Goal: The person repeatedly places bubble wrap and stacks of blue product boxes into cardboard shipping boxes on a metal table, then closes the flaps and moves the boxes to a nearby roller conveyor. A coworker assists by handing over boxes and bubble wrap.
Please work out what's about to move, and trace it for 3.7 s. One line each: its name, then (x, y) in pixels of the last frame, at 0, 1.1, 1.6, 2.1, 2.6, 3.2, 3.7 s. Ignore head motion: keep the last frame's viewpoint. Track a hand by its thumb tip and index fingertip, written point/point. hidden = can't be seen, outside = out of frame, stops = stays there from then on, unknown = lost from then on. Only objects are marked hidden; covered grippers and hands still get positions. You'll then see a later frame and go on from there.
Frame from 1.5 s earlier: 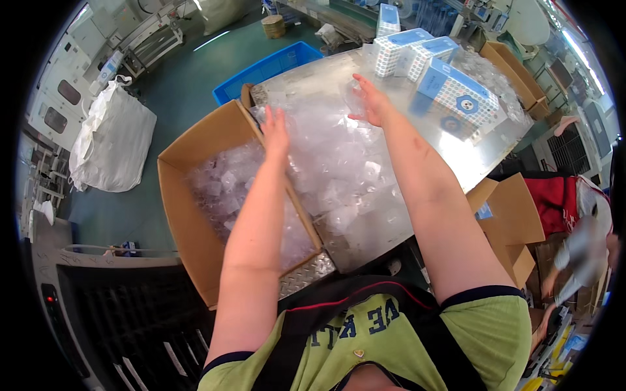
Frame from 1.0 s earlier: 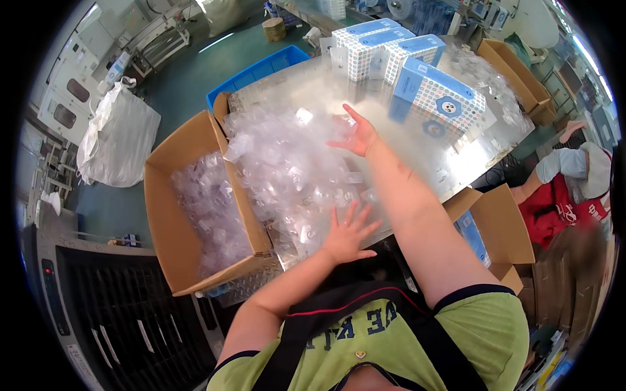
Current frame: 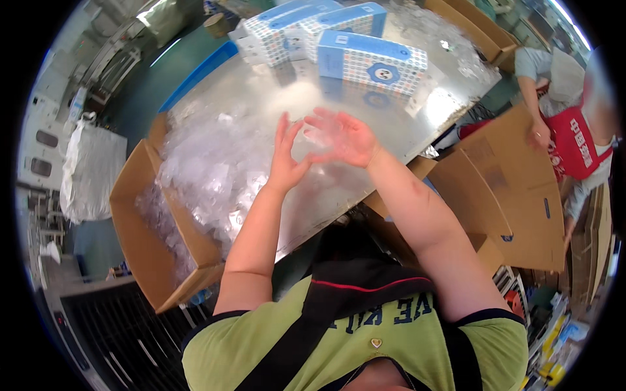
brown cardboard shipping box: (460, 210) (460, 210) (446, 221) (425, 147) stops
stack of three blue product boxes: (357, 47) (357, 47) (357, 47) (359, 54) (355, 62) (355, 118) (357, 119)
left hand: (310, 153)/(300, 124) (350, 161)/(348, 156) (384, 133)/(380, 114) (298, 57)/(288, 47) (354, 35)/(331, 24) (363, 99)/(377, 66) (293, 88)/(308, 91)
right hand: (339, 113)/(315, 111) (440, 233)/(442, 221) (489, 221)/(489, 210) (391, 86)/(384, 53) (364, 88)/(343, 53) (324, 163)/(320, 117) (421, 101)/(412, 96)

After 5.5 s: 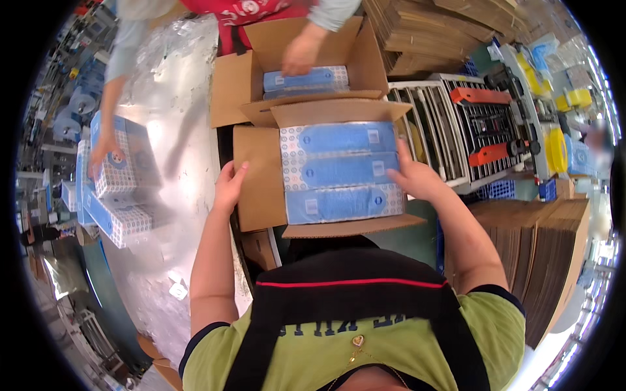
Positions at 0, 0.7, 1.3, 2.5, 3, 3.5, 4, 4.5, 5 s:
brown cardboard shipping box: (337, 171) (337, 171) (457, 124) (539, 156) hidden hidden hidden hidden hidden
brown cardboard shipping box: hidden hidden (578, 246) (573, 284) (418, 213) (366, 181) (416, 185) (328, 173) (396, 175)
left hand: (255, 169)/(247, 164) (290, 165)/(270, 153) (438, 119)/(417, 108) (426, 205)/(436, 177) (302, 220)/(295, 214) (319, 167)/(290, 158) (390, 188)/(394, 152) (273, 178)/(258, 171) (354, 182)/(331, 168)
right hand: (392, 171)/(403, 141) (373, 184)/(377, 160) (459, 124)/(461, 113) (554, 292)/(561, 288) (461, 194)/(471, 172) (422, 213)/(424, 207) (437, 126)/(428, 104) (414, 157)/(411, 160) (390, 194)/(379, 165)

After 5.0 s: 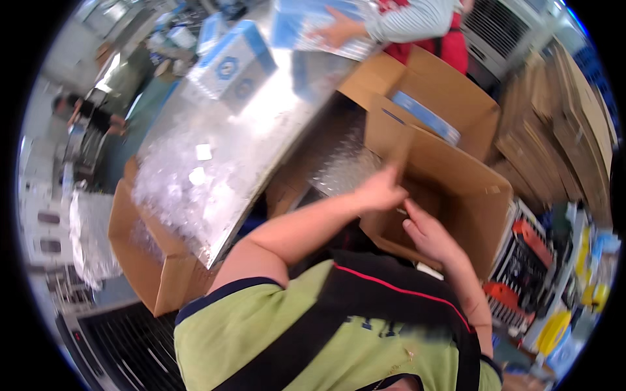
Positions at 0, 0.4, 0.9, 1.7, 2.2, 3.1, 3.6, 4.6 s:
brown cardboard shipping box: (435, 205) (402, 201) (369, 167) (375, 167) stops
stack of three blue product boxes: (228, 59) (228, 59) (219, 51) (224, 56) (250, 76) (414, 141) (382, 154) (377, 179)
left hand: (400, 191)/(393, 172) (348, 169)/(344, 168) (210, 59)/(192, 56) (214, 48)/(201, 45) (234, 68)/(235, 44) (350, 100)/(371, 107) (356, 173)/(372, 126) (212, 160)/(210, 138)
right hand: (417, 224)/(427, 199) (440, 237)/(455, 230) (390, 178)/(408, 174) (238, 74)/(218, 59) (240, 121)/(226, 94) (538, 154)/(521, 137) (403, 201)/(419, 152) (376, 190)/(382, 159)

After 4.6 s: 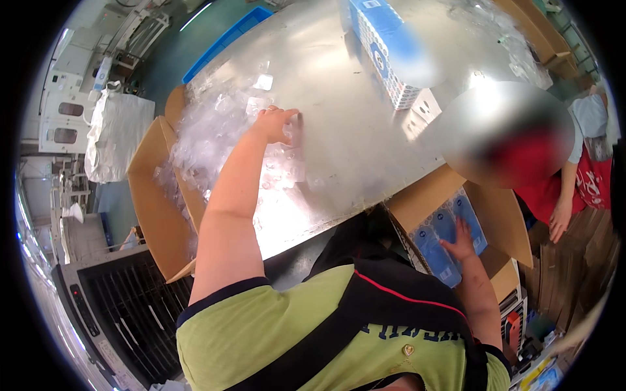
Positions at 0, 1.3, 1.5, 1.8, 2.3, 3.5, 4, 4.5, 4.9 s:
brown cardboard shipping box: (455, 235) (455, 235) (455, 235) (455, 235) (455, 235) (455, 235) (455, 235) (473, 260) (484, 265)
stack of three blue product boxes: (389, 49) (389, 49) (373, 4) (383, 18) (388, 108) (467, 243) (459, 236) (466, 262) (466, 262)
left hand: (289, 139)/(294, 110) (436, 86)/(432, 80) outside outside (391, 78)/(420, 48) (458, 164)/(462, 175) (435, 227)/(463, 194) (461, 199)/(455, 182) (454, 247)/(476, 212)
right hand: (440, 245)/(459, 216) (444, 123)/(469, 93) (395, 87)/(406, 55) (420, 90)/(413, 53) (392, 163)/(376, 110) (521, 282)/(512, 275) (449, 269)/(483, 251) (481, 310)/(497, 308) (510, 273)/(527, 268)

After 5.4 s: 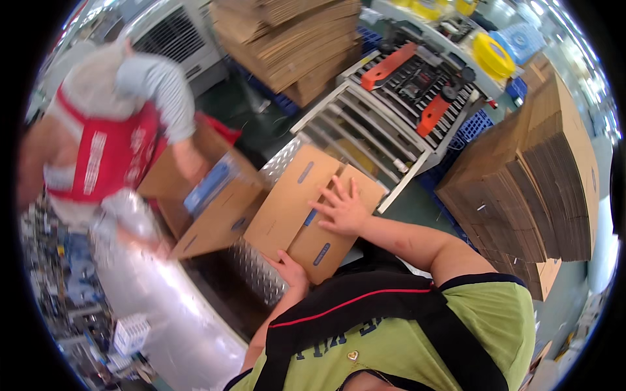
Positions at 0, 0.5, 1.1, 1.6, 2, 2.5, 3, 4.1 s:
brown cardboard shipping box: (313, 210) (402, 85) (435, 76) (435, 76) (435, 76) hidden hidden hidden
brown cardboard shipping box: (572, 156) (572, 156) (572, 156) (579, 166) (498, 159) (318, 250) (323, 189) (325, 191)
left hand: (280, 247)/(263, 245) (362, 117)/(342, 117) (342, 226)/(339, 228) (356, 225)/(350, 210) (348, 273)/(339, 264) (251, 320)/(241, 317) (363, 309)/(340, 279) (281, 241)/(266, 231)
right hand: (323, 221)/(314, 199) (383, 108)/(378, 97) (461, 122)/(460, 115) (574, 209)/(582, 200) (434, 285)/(434, 283) (369, 255)/(360, 252) (356, 238)/(357, 231) (334, 244)/(312, 226)

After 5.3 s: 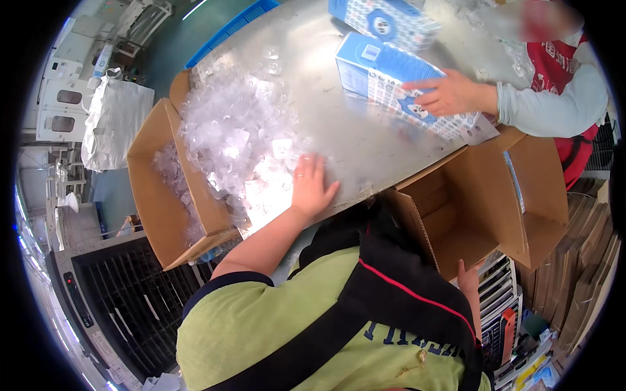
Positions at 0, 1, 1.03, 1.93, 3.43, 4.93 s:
brown cardboard shipping box: (455, 215) (451, 213) (452, 214) (456, 215) (463, 183) (463, 183)
stack of three blue product boxes: hidden (335, 5) (335, 5) (335, 5) outside (401, 86)
left hand: (336, 182)/(321, 157) (344, 161)/(318, 130) (346, 162)/(322, 130) (414, 147)/(412, 134) (379, 21)/outside (331, 47)/(339, 47)
right hand: (461, 262)/(486, 259) (461, 260)/(485, 256) (460, 260)/(485, 257) (458, 260)/(483, 257) (465, 32)/(476, 19) (477, 82)/(456, 65)

